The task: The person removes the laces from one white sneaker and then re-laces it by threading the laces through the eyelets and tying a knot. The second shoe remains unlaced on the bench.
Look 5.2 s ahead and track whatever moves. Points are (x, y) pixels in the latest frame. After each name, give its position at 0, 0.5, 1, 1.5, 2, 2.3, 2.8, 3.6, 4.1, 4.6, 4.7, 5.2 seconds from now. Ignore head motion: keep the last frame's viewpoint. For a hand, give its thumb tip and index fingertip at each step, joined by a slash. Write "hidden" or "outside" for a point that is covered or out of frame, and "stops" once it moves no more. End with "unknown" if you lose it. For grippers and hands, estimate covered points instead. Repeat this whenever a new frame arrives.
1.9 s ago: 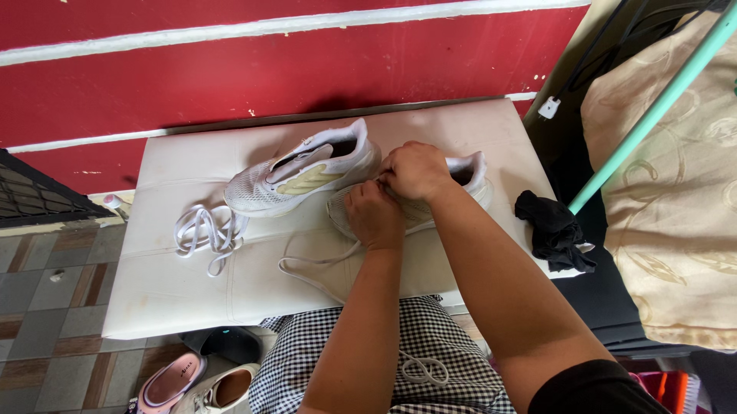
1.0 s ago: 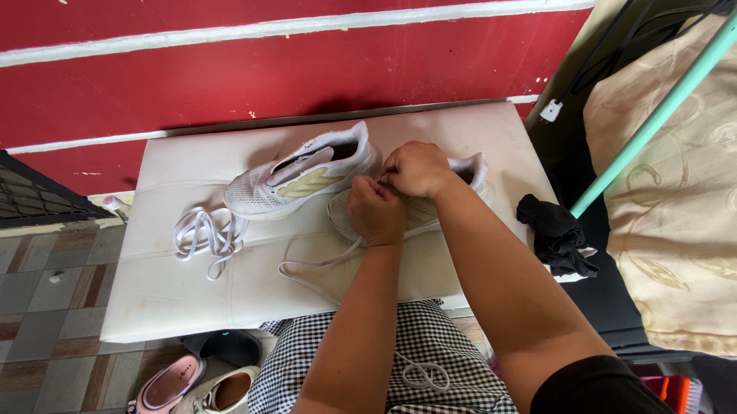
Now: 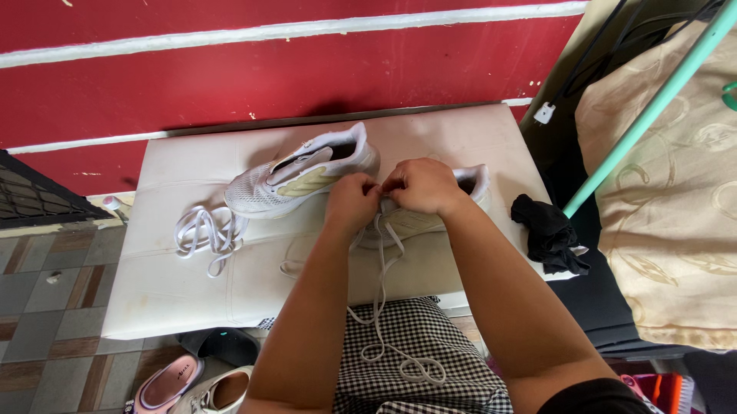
white sneaker with gold stripes: (415, 219) (409, 218) (416, 206) (412, 208) (406, 218) (410, 214) (414, 212) (414, 202) (403, 215) (391, 217) (391, 215) (410, 201)
white shoelace: (382, 255) (380, 230) (386, 217) (379, 208) (389, 198) (398, 214) (389, 213) (378, 189) (393, 231) (384, 231) (384, 228) (388, 218)
left hand: (377, 190)/(373, 189) (367, 40)/(375, 57) (376, 188)/(369, 188) (389, 153)/(384, 159) outside (380, 98)/(369, 65) (371, 205)/(372, 196) (377, 204)/(372, 204) (380, 201)/(375, 210) (353, 204)/(357, 203) (356, 205)/(358, 202) (396, 225)/(389, 233)
right hand: (395, 194)/(388, 192) (380, 189)/(380, 188) (464, 118)/(453, 116) (456, 133)/(439, 131) (375, 189)/(383, 186) (388, 169)/(387, 171) (407, 146)/(402, 151) (551, 77)/(534, 84) (397, 195)/(394, 191) (399, 206)/(385, 204) (399, 207)/(383, 207) (477, 159)/(464, 155)

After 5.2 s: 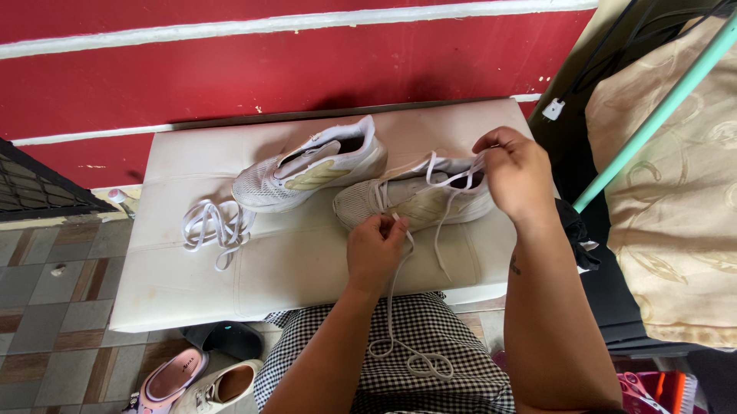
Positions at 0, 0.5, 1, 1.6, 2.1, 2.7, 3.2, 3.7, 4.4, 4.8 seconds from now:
white sneaker with gold stripes: (417, 198) (401, 194) (402, 195) (421, 200) (421, 200) (421, 200) (421, 200) (421, 200) (417, 210) (418, 203)
white shoelace: (395, 215) (395, 220) (359, 216) (330, 232) (369, 228) (335, 233) (322, 226) (333, 247) (384, 230) (387, 223)
left hand: (402, 222)/(395, 230) (394, 225)/(400, 233) (272, 225)/(282, 229) (191, 202)/(202, 201) (354, 202)/(358, 210) (235, 191)/(240, 216) (68, 198)/(88, 219) (144, 177)/(140, 167) (370, 180)/(372, 185) (377, 175)/(380, 184)
right hand: (486, 156)/(473, 152) (401, 218)/(395, 200) (391, 223)/(391, 220) (355, 249)/(365, 193) (378, 245)/(372, 230) (381, 254)/(382, 247) (424, 239)/(427, 243) (407, 236)/(421, 224) (399, 178)/(396, 175) (403, 171)/(397, 170)

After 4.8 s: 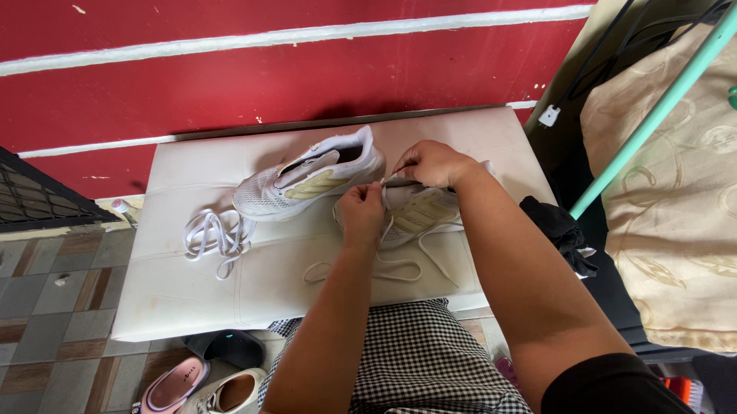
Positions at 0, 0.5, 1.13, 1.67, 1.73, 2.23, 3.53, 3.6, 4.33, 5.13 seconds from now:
white shoelace: (387, 228) (353, 264) stops
left hand: (376, 181)/(379, 189) (391, 184)/(388, 195) stops

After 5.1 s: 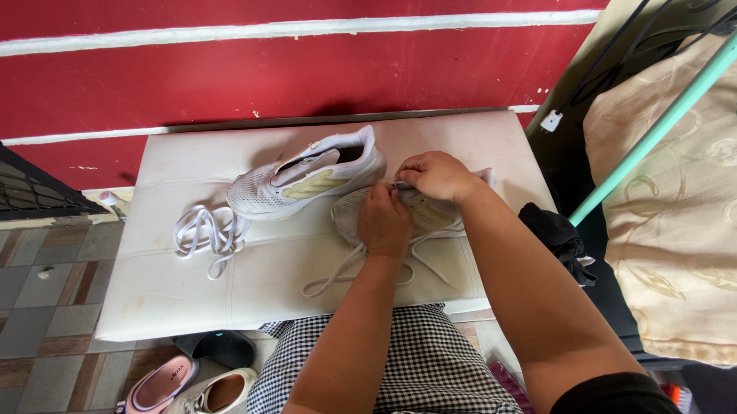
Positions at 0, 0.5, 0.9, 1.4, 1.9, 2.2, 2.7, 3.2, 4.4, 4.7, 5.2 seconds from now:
white sneaker with gold stripes: (421, 212) (422, 210) (423, 209) (423, 212) (422, 213) (420, 215) (421, 218) (415, 213) (419, 212) (421, 214) (407, 218)
white shoelace: (349, 263) (347, 262) (348, 262) (350, 261) (349, 261) (396, 260) (387, 223) (399, 150) (420, 162) (414, 195) (405, 200)
left hand: (396, 190)/(392, 191) (395, 192)/(390, 192) (397, 192)/(391, 194) (397, 191)/(392, 195) (394, 189)/(388, 191) (396, 189)/(390, 184) (397, 139)/(397, 141) outside (384, 183)/(393, 179) (386, 182)/(394, 177) (399, 185)/(398, 183)
right hand: (403, 175)/(400, 176) (403, 175)/(398, 176) (406, 171)/(396, 174) (405, 175)/(400, 177) (404, 179)/(398, 181) (408, 185)/(407, 172) (408, 190)/(404, 174) (401, 164)/(398, 168) (581, 3)/(538, 31) (498, 130)/(479, 132) (418, 211)/(419, 190)

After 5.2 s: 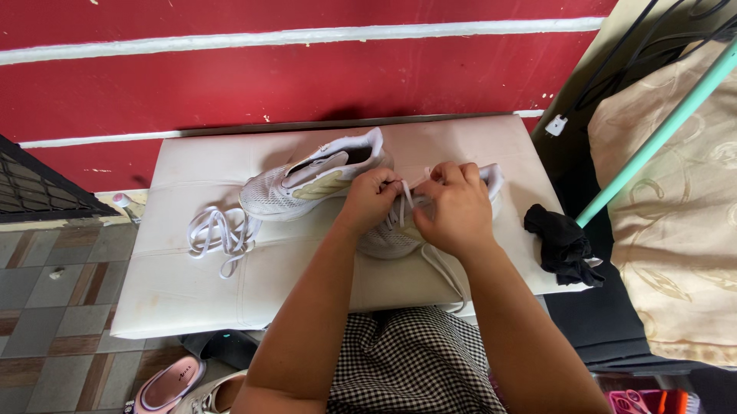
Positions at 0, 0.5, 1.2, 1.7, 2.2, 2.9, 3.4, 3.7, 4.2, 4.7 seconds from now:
white sneaker with gold stripes: (409, 219) (414, 215) (417, 218) (431, 210) (425, 210) (425, 210) (415, 214) stops
white shoelace: (407, 201) (408, 207) (411, 205) (436, 212) (416, 241) (410, 245) (411, 242) (399, 242) (398, 245) (402, 251)
left hand: (401, 186)/(400, 185) (391, 175)/(395, 175) (392, 181)/(394, 178) (381, 173)/(382, 166) (366, 183)/(369, 167) (401, 270)/(398, 266) (390, 212)/(388, 206) (388, 203)/(380, 197) (388, 204)/(403, 199) (402, 205)/(406, 203)
right hand: (419, 211)/(420, 191) (418, 183)/(437, 176) (422, 175)/(417, 183) (610, 321)/(592, 318) unknown

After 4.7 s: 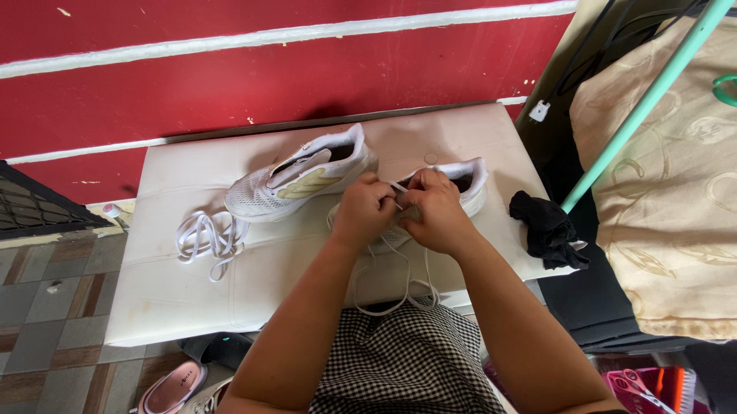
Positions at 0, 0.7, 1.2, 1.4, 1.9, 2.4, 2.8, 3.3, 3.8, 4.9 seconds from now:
white shoelace: (391, 246) (394, 250) (394, 250) (394, 251) (391, 250) (391, 250) (391, 252) (388, 252) (395, 255) (374, 210)
left hand: (390, 200)/(393, 199) (389, 210)/(396, 204) (389, 214)/(394, 210) (389, 214)/(397, 211) (387, 216)/(393, 218) (390, 218)/(394, 219) (388, 220)/(398, 219) (392, 222)/(400, 224) (395, 215)/(398, 203) (430, 243)/(430, 235)

